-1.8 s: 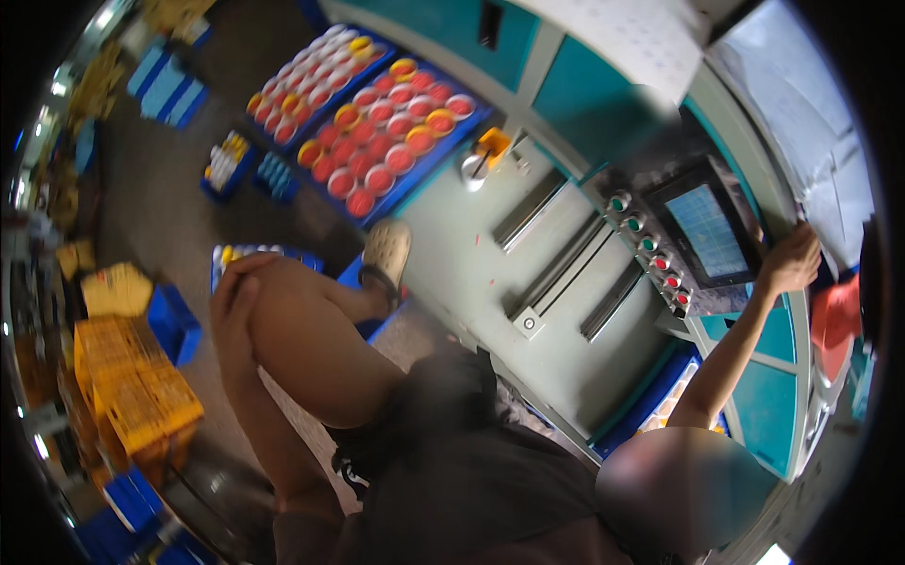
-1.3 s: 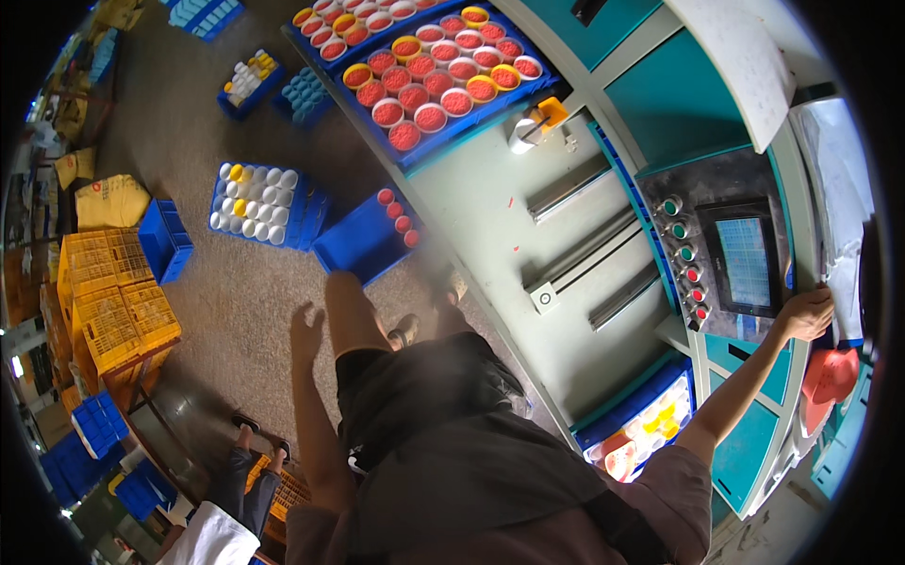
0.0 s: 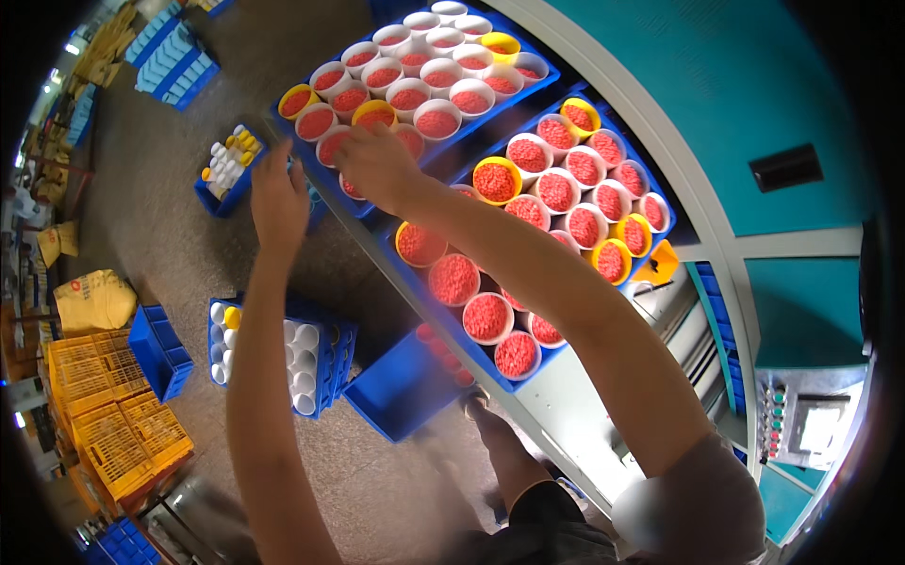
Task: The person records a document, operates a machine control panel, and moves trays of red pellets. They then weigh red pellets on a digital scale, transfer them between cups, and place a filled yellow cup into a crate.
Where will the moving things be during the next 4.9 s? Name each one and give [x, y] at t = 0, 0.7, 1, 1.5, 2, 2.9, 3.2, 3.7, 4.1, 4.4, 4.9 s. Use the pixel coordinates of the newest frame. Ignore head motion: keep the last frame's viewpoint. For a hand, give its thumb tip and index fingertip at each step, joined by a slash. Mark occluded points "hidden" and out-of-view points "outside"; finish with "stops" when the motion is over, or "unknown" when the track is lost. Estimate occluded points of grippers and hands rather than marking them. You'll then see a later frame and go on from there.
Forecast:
blue crate with a few pellet cups: [407, 384] [407, 384] [407, 384] [407, 384] [407, 384] [407, 384] [409, 380] [426, 423] [458, 448] [459, 431] [459, 439]
yellow cup of red pellets: [296, 102] [281, 92] [185, 153] [268, 444] [364, 400] [462, 410] stops
white cup of red pellets: [315, 123] [300, 115] [213, 212] [293, 476] [383, 420] [471, 422] stops
white cup of red pellets: [337, 147] [327, 142] [256, 145] [366, 468] [430, 429] [455, 374] [481, 430] stops
white cup of red pellets: [355, 184] [360, 180] [385, 294] [415, 404] [431, 456] [465, 392] [490, 440] stops
left hand: [297, 169]/[290, 146] [280, 105]/[274, 99] [191, 180]/[181, 157] [269, 438]/[263, 432] [374, 412]/[371, 410] [407, 377]/[402, 368] [371, 417]/[363, 417] [389, 467]/[380, 461] [433, 494]/[422, 492] [434, 474]/[425, 470] [437, 411]/[427, 393]
right hand: [353, 172]/[339, 162] [345, 155]/[341, 154] [302, 199]/[305, 194] [364, 485]/[368, 481] [430, 451]/[429, 450] [454, 387]/[449, 380] [463, 345]/[469, 338] [490, 383]/[495, 384] [509, 407]/[513, 411] [506, 401]/[513, 401] [509, 458]/[516, 451]

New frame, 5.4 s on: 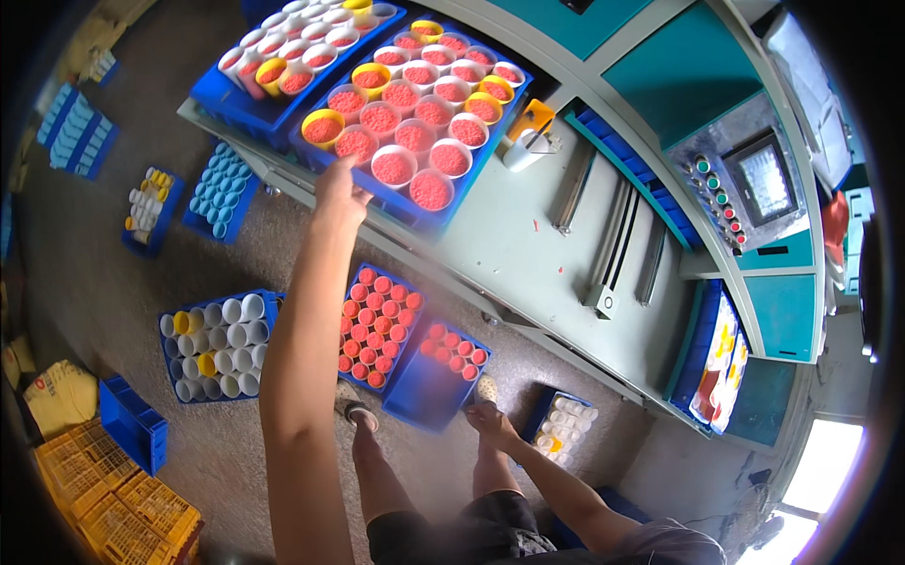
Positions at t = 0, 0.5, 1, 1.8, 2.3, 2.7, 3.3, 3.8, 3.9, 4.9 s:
blue crate with a few pellet cups: [436, 373] [436, 373] [436, 373] [436, 373] [436, 373] [436, 373] [438, 388] [402, 382] [388, 368] [360, 340]
blue crate full of pellet cups: [413, 120] [380, 193] [348, 279] [390, 397] [369, 330] [365, 324] [365, 324] [365, 324] [365, 324] hidden
left hand: [349, 145]/[351, 155] [336, 281]/[336, 291] [322, 391]/[327, 382] [366, 466]/[362, 465] [340, 373]/[342, 373] [350, 404]/[354, 402] [416, 437]/[410, 441] [377, 431]/[367, 431] [367, 419]/[356, 419] [354, 391]/[348, 398]
right hand: [470, 414]/[470, 407] [498, 296]/[498, 282] [442, 203]/[434, 211] [464, 364]/[469, 370] [424, 315]/[427, 317] [440, 328]/[444, 325] [471, 354]/[479, 342] [461, 331]/[473, 315] [447, 314]/[460, 300] [413, 287]/[430, 260]

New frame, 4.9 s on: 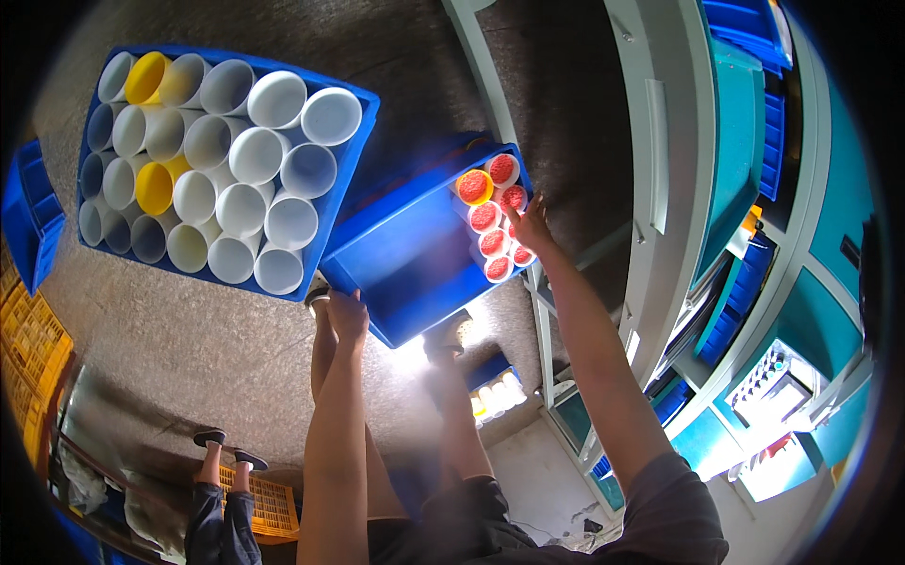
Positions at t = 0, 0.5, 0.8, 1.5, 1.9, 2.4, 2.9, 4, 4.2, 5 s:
blue crate with a few pellet cups: [424, 243] [428, 243] [448, 247] stops
left hand: [357, 289]/[341, 294] [350, 286]/[336, 292] [345, 307]/[315, 298] [210, 480]/[217, 474] [71, 371]/[77, 373] unknown
right hand: [503, 208]/[537, 192] [499, 203]/[536, 185] [516, 269]/[543, 250] [420, 360]/[424, 361] unknown

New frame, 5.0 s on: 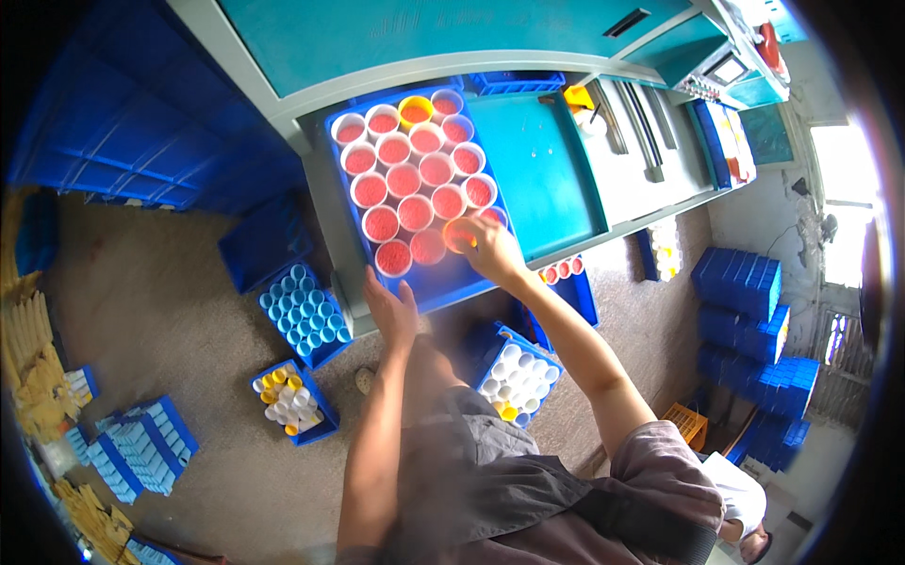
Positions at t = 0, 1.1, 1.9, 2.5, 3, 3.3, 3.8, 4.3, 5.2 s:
yellow cup of red pellets: [416, 110] [415, 113] [415, 111] [426, 83] [428, 83] [413, 112] [423, 85] [640, 371] [577, 552]
pink cup of red pellets: [447, 103] [448, 106] [451, 98] [454, 90] [457, 95] [497, 139] [581, 256] [649, 394] outside
white cup of red pellets: [382, 120] [382, 120] [382, 120] [382, 120] [380, 126] [372, 130] [369, 82] [543, 304] [543, 516]
white cup of red pellets: [349, 130] [349, 130] [349, 130] [349, 132] [346, 136] [337, 140] [330, 105] [505, 273] [543, 498]
left hand: [401, 284]/[366, 269] [406, 289]/[367, 270] [410, 285]/[371, 269] [359, 144]/[354, 133] [366, 136]/[365, 141] [359, 137]/[356, 142] [326, 112]/[331, 98] [495, 298]/[505, 296] [525, 505]/[528, 504]
right hand: [457, 242]/[458, 234] [423, 124]/[410, 122] [437, 119]/[428, 119] [452, 107]/[446, 101] [451, 109]/[441, 102] [416, 125]/[413, 108] [428, 108]/[431, 110] [610, 385]/[617, 385] [558, 560]/[566, 558]

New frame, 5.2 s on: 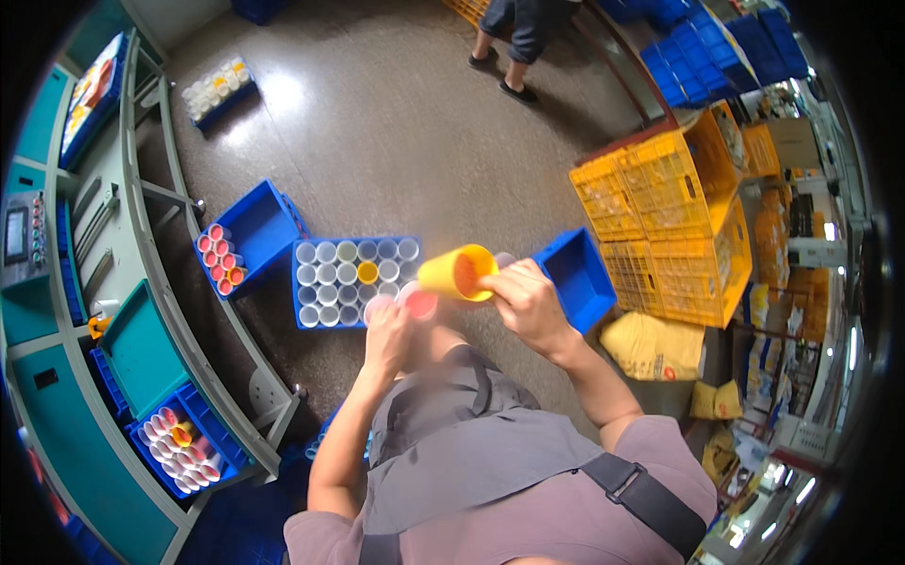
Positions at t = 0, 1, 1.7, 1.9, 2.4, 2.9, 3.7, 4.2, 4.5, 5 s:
yellow cup of red pellets: [458, 273] [384, 69] [192, 34] hidden hidden hidden [198, 10] outside [472, 33] [688, 303]
pink cup of red pellets: [502, 264] hidden [195, 30] hidden hidden hidden [167, 36] hidden hidden hidden
white cup of red pellets: [419, 301] [449, 29] [183, 18] [158, 31] [115, 58] [95, 77] [129, 78] [254, 74] [416, 154] [602, 376]
white cup of red pellets: [382, 311] [424, 51] [179, 49] [157, 58] [116, 85] [100, 99] [150, 89] [286, 89] [440, 160] [601, 356]
red foam shoe sole: [96, 85] [96, 85] [96, 85] [98, 82] [76, 93] hidden hidden hidden hidden hidden
left hand: [409, 321]/[408, 316] [442, 63]/[442, 56] [188, 33]/[187, 27] [165, 41]/[161, 38] [123, 66]/[119, 62] [103, 81]/[100, 80] [151, 57]/[151, 59] [274, 62]/[271, 68] [423, 138]/[423, 141] [600, 352]/[601, 357]
right hand: [490, 294]/[483, 283] [426, 53]/[426, 60] [121, 74]/[124, 76] [105, 95]/[113, 89] [89, 91]/[84, 96] unknown

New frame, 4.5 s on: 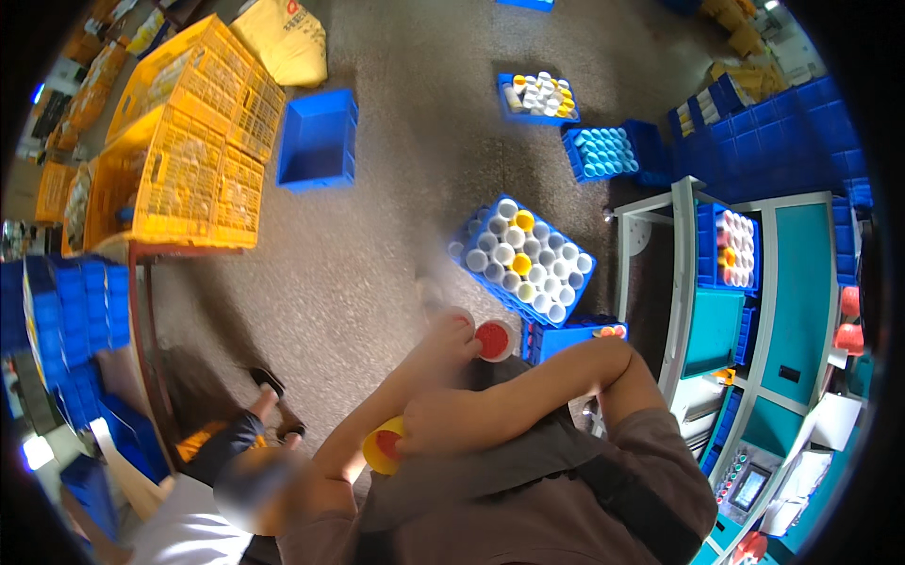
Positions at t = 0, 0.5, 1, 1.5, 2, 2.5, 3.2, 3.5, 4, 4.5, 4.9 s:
yellow cup of red pellets: [386, 446] [301, 51] outside outside outside outside hidden hidden hidden hidden hidden
white cup of red pellets: [492, 340] outside outside outside hidden hidden hidden hidden hidden hidden hidden
white cup of red pellets: [455, 325] [387, 48] outside outside outside outside hidden hidden outside hidden hidden
left hand: [470, 353]/[473, 350] [400, 62]/[401, 57] outside outside outside outside unknown
right hand: [420, 449]/[414, 444] [328, 24]/[329, 38] outside outside outside outside unknown

